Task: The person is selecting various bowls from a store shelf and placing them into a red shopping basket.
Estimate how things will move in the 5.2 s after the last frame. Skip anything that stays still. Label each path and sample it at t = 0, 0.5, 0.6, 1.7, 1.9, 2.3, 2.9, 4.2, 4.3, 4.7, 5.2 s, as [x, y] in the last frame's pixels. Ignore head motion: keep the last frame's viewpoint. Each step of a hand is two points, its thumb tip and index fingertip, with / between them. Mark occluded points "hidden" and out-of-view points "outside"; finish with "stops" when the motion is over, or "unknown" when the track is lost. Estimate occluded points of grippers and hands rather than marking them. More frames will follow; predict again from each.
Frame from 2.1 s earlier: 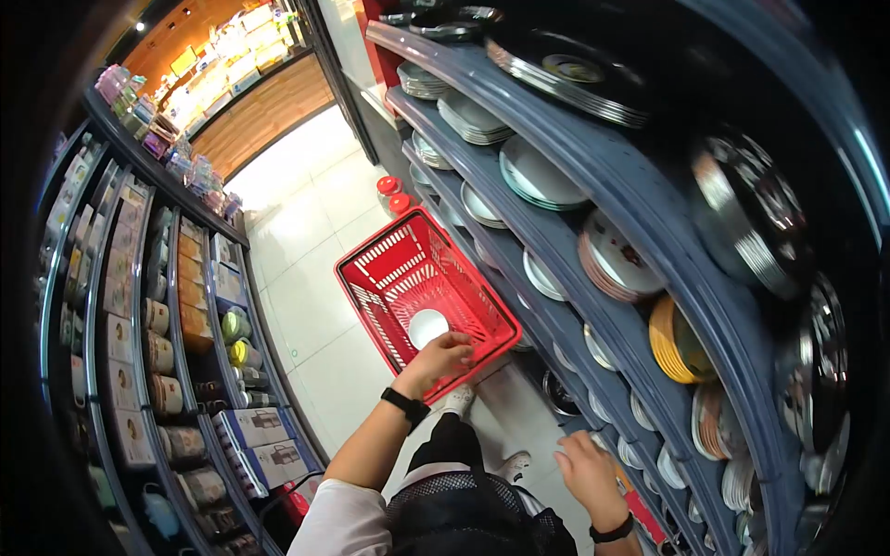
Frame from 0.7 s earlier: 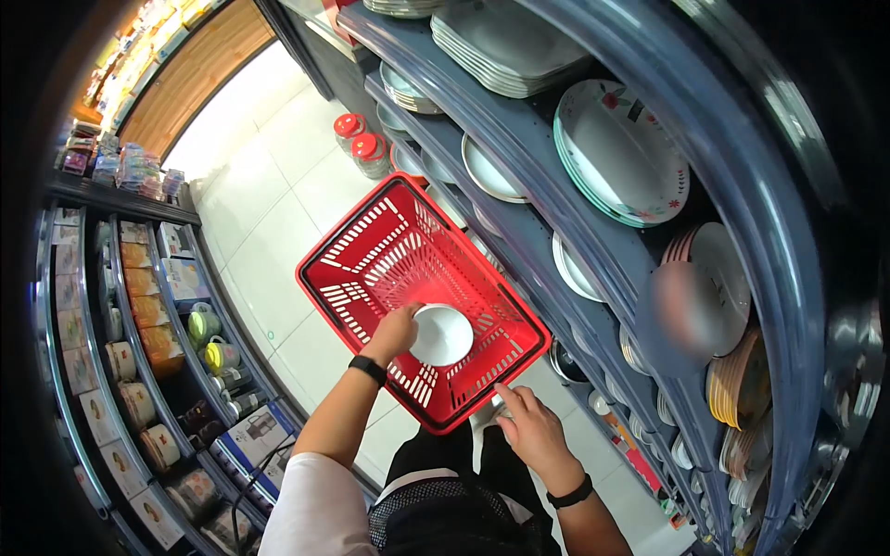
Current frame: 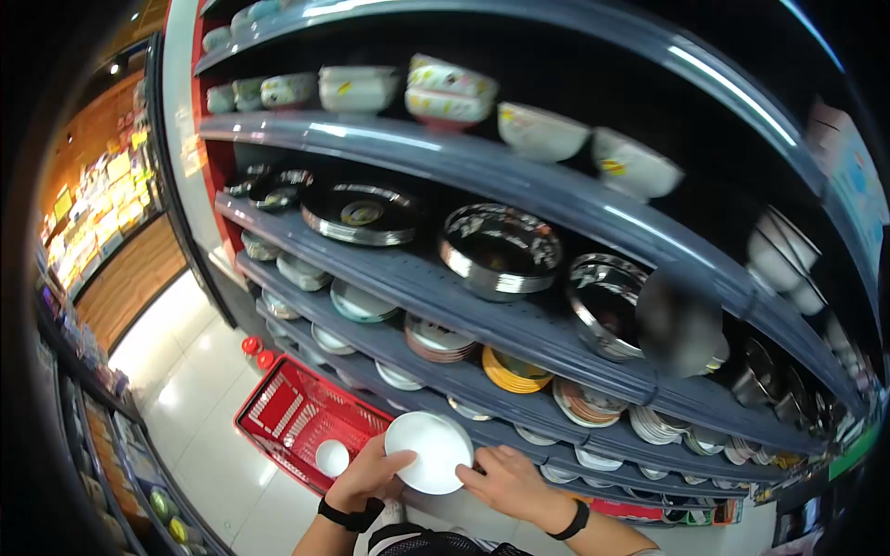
plain white bowl: [428, 452] [735, 315] [767, 258] [715, 212] stops
plain white bowl: [331, 457] hidden hidden hidden hidden hidden hidden [336, 457] [334, 454] [319, 429] [406, 424]
left hand: [411, 453]/[418, 432] [688, 293]/[680, 289] [713, 254]/[702, 254] [367, 386]/[380, 381] [377, 391]/[390, 387] [368, 402]/[379, 398] [336, 404]/[344, 401] [321, 436]/[320, 445] [318, 433]/[318, 444] [301, 435]/[306, 430] [382, 422]/[395, 409]
right hand: [466, 481]/[460, 468] [730, 383]/[750, 369] [752, 331]/[774, 317] [716, 223]/[732, 226] [716, 224]/[734, 227] [718, 230]/[740, 235] [562, 410]/[565, 383] [398, 469]/[403, 463] [395, 469]/[400, 462] [381, 468]/[368, 440] [453, 460]/[439, 444]

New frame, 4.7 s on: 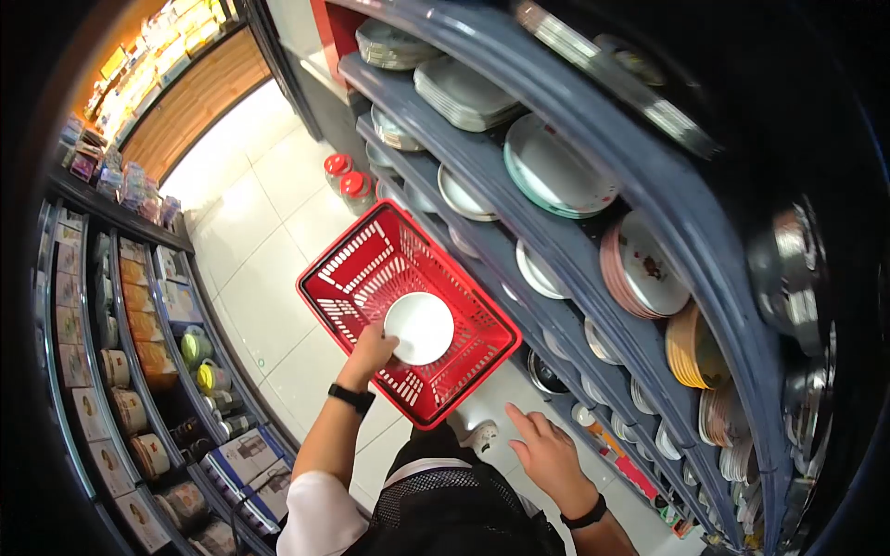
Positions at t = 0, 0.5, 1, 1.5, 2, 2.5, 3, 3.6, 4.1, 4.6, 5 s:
plain white bowl: [419, 328] [625, 477] hidden hidden hidden hidden hidden hidden hidden hidden hidden
blue and white patterned bowl: hidden hidden hidden hidden [414, 342] [414, 342] [414, 342] [414, 342] [418, 341] [472, 367] outside
left hand: [393, 338]/[400, 327] [601, 474]/[615, 444] unknown
right hand: [511, 442]/[510, 406] [649, 528]/[657, 522] unknown

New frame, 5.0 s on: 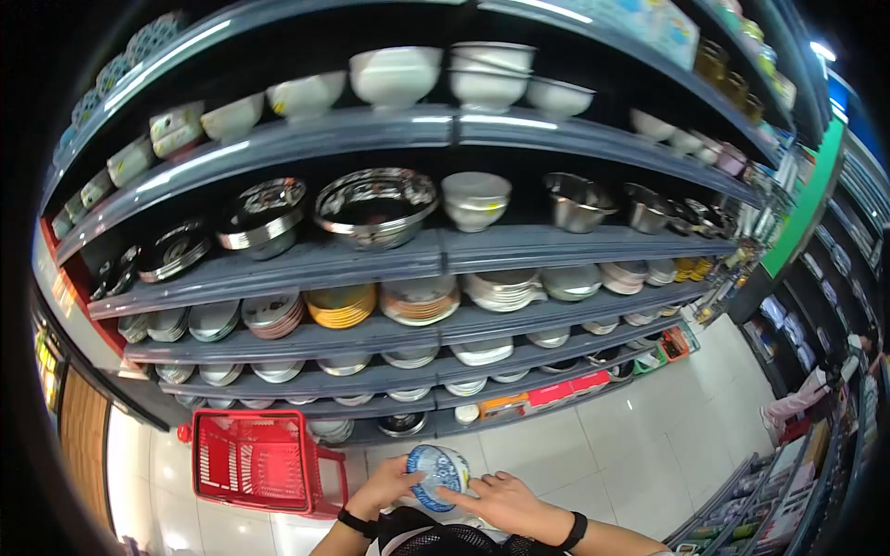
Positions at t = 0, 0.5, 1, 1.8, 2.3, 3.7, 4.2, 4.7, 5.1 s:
blue and white patterned bowl: [437, 477] [629, 369] [652, 140] [592, 115] [607, 120] [604, 114] [604, 114] [604, 114] hidden
left hand: [427, 469]/[430, 462] [605, 346]/[607, 342] [622, 205]/[618, 190] [501, 336]/[499, 332] [518, 327]/[516, 326] [540, 348]/[541, 348] [554, 481]/[549, 476] outside/[457, 553] outside
right hand: [481, 500]/[447, 484] [652, 402]/[665, 388] [663, 164]/[672, 158] [608, 116]/[617, 107] [613, 113]/[617, 114] [655, 230]/[654, 213] [605, 337]/[604, 335] [512, 414]/[510, 408] [339, 430]/[333, 413]

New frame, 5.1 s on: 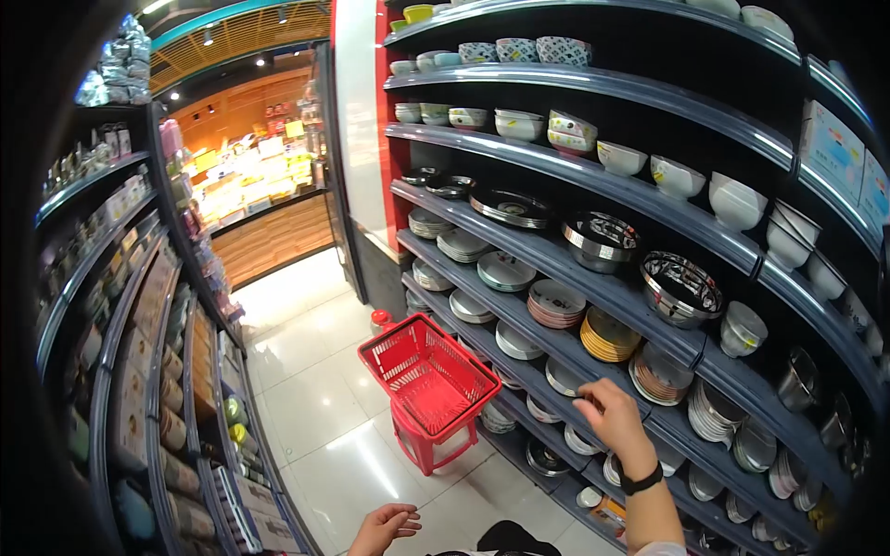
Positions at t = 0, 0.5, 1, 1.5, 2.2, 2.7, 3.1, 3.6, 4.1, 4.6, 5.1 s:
cartoon-print bowl with pink base: [467, 113] [467, 113] [467, 113] [467, 113] [471, 116] [473, 116] [474, 114] [463, 98] [414, 242] [434, 379] [433, 391]
left hand: [405, 512]/[414, 508] [363, 438]/[371, 439] [359, 375]/[367, 380] [355, 308]/[361, 309] [337, 311]/[342, 316] [348, 300]/[352, 304] [355, 300]/[360, 304] [353, 303]/[358, 306] [352, 317]/[357, 321] [338, 348]/[341, 352] [339, 349]/[342, 354]
right hand: [578, 402]/[584, 390] [518, 310]/[525, 302] [480, 178]/[484, 169] [477, 113]/[491, 109] [443, 115]/[451, 112] [448, 113]/[456, 114] [450, 111]/[457, 111] [441, 99]/[445, 101] [403, 245]/[407, 242] [429, 384]/[432, 385] [424, 400]/[430, 398]

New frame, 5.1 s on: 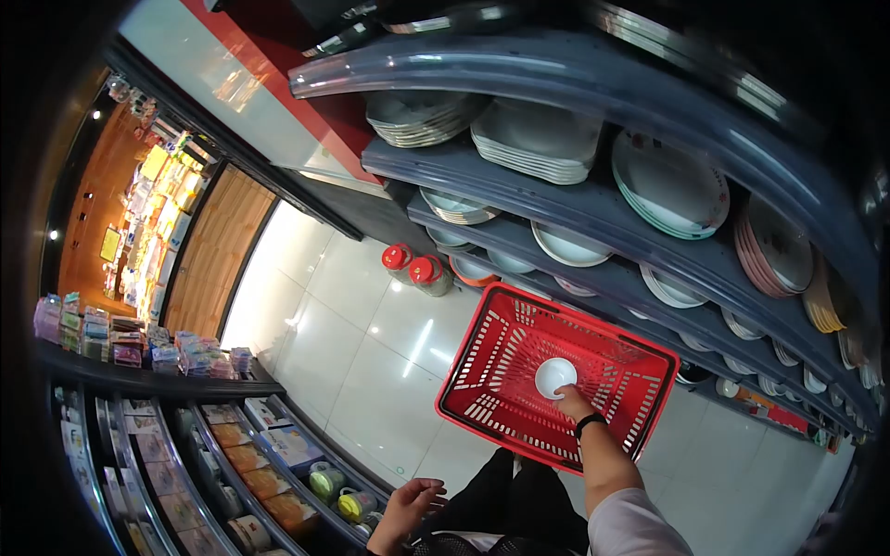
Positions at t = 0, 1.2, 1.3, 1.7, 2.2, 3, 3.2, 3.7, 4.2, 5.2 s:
cartoon-print bowl with pink base: hidden hidden hidden hidden hidden hidden [554, 332] [538, 412] [553, 377] [558, 385]
left hand: [432, 485]/[439, 482] [333, 287]/[338, 289] [332, 308]/[338, 312] [318, 328]/[327, 331] [331, 287]/[345, 291] [369, 223]/[384, 247] [434, 248]/[473, 297] [522, 399]/[536, 392] [545, 378]/[548, 356] [549, 384]/[554, 367]
right hand: [551, 400]/[555, 388] [82, 191]/[73, 171] unknown

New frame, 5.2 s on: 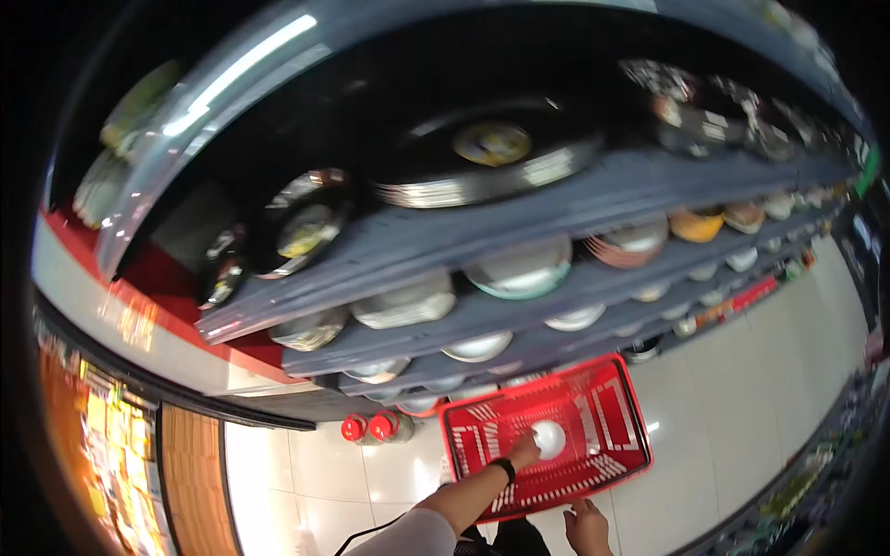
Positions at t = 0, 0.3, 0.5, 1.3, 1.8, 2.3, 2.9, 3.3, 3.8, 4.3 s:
cartoon-print bowl with pink base: [547, 439] [546, 445] [546, 445] [546, 445] [546, 445] [546, 445] [546, 445] [542, 440] [564, 436] [567, 423]
green bowl with white floral interior: [139, 104] [139, 104] [139, 104] [139, 106] [113, 97] [137, 356] [521, 431] [511, 435] [517, 431] [522, 442]
left hand: [538, 444]/[532, 430] [499, 455]/[506, 449] [428, 444]/[438, 437] [347, 430]/[362, 427] [230, 405]/[244, 403] [205, 378]/[297, 402] [502, 437]/[508, 416] [509, 437]/[507, 428] [516, 441]/[512, 434] [515, 447]/[515, 447]
right hand: [567, 513]/[569, 503] [528, 486]/[528, 472] [441, 430]/[429, 402] [107, 137]/[120, 121] unknown

